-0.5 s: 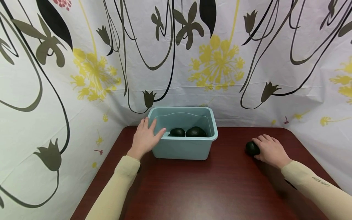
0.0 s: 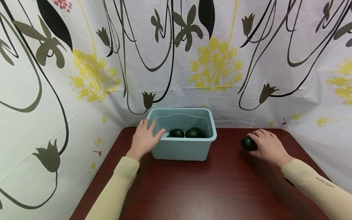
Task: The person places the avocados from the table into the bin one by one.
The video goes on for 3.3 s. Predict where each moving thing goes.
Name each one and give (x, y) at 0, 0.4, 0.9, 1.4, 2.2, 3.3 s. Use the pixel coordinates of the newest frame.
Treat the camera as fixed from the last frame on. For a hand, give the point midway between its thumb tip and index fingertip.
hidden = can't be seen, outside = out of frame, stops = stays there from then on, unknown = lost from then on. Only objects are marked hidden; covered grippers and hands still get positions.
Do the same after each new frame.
dark green avocado: (250, 144) (245, 138) (238, 129) (226, 120) (198, 113) hidden
right hand: (252, 145) (248, 138) (240, 129) (228, 121) (199, 114) (179, 127)

